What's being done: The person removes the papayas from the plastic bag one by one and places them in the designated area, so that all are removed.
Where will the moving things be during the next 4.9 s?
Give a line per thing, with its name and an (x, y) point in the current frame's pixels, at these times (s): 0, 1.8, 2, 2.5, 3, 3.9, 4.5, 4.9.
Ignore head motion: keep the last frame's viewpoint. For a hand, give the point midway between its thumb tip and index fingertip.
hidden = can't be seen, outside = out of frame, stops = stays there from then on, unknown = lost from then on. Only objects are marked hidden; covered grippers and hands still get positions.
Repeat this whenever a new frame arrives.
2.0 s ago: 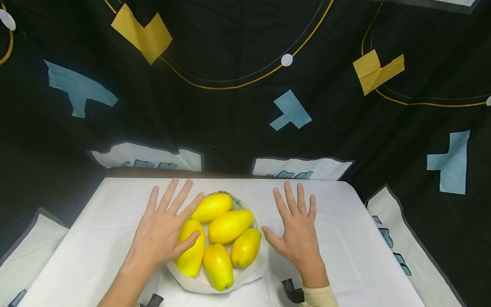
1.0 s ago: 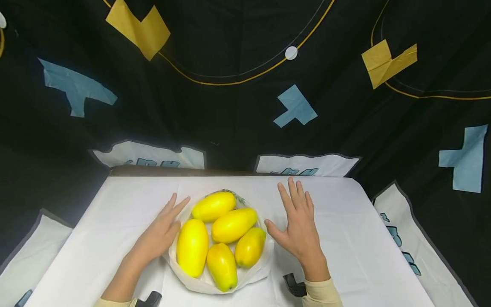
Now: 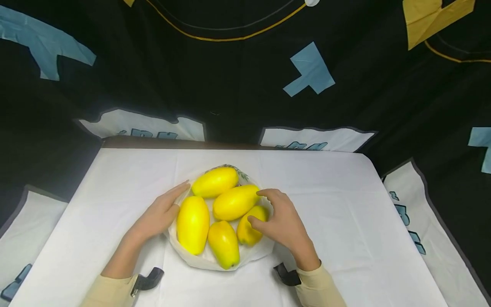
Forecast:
small yellow papaya: (252, 226) (263, 209) (273, 202) (297, 194) (303, 199) stops
right hand: (248, 205) (255, 208) (265, 202) (289, 192) (296, 196) (292, 184) (273, 186) (253, 193)

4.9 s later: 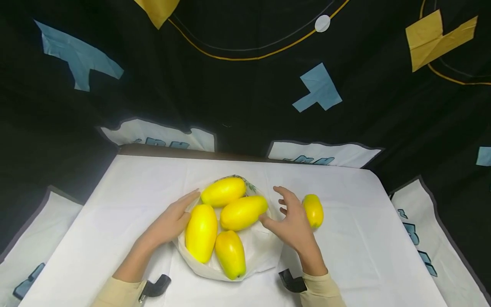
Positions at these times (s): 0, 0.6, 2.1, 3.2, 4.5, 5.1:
oval yellow papaya: (244, 213) (241, 214) (241, 212) (273, 204) (317, 201) (333, 204)
right hand: (261, 201) (239, 207) (231, 211) (261, 203) (305, 198) (320, 201)

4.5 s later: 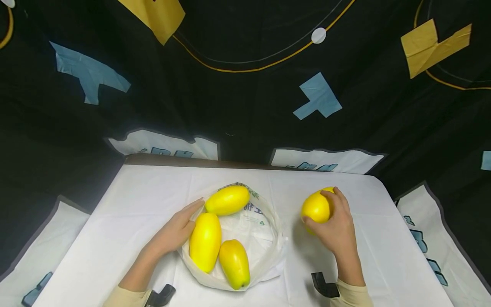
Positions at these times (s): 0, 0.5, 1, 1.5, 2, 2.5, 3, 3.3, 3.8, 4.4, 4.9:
oval yellow papaya: (319, 206) (335, 210) (343, 217) (347, 225) (344, 226) (342, 217) stops
right hand: (308, 204) (323, 207) (333, 212) (337, 219) (335, 218) (327, 204) (294, 207) (281, 210) (265, 215) (246, 227) (229, 239)

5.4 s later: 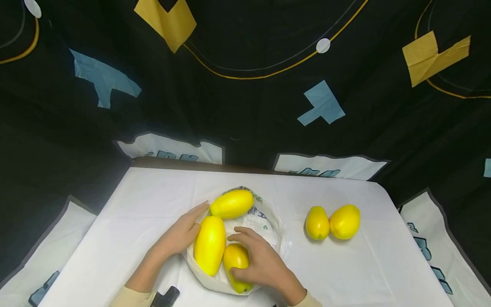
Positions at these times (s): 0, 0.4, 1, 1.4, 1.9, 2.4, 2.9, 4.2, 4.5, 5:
yellow papaya with green tip: (238, 267) (237, 267) (238, 265) (239, 259) (241, 253) (250, 244) (262, 237) (290, 227) (297, 227) (310, 226)
right hand: (223, 254) (223, 259) (223, 263) (226, 259) (227, 254) (238, 243) (249, 236) (278, 224) (285, 223) (298, 221)

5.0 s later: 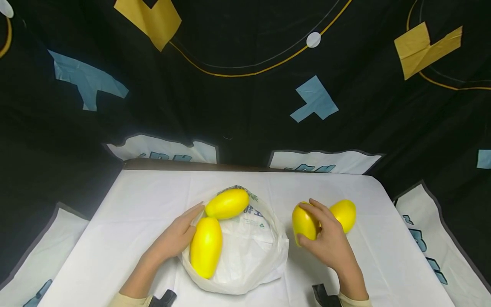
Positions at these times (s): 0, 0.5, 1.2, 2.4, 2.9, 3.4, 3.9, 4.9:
yellow papaya with green tip: (305, 224) (315, 225) (327, 230) (347, 240) (353, 246) (356, 254) stops
right hand: (293, 220) (304, 220) (316, 223) (336, 231) (342, 237) (345, 244) (344, 246) (334, 227)

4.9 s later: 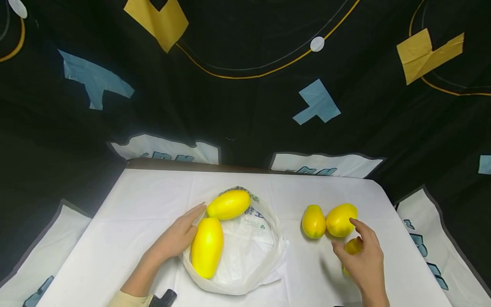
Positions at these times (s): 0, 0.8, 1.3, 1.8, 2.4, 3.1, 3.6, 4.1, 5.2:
right hand: (335, 229) (294, 225) (274, 226) (257, 227) (238, 230) (223, 235) (212, 236) (205, 242) (199, 238)

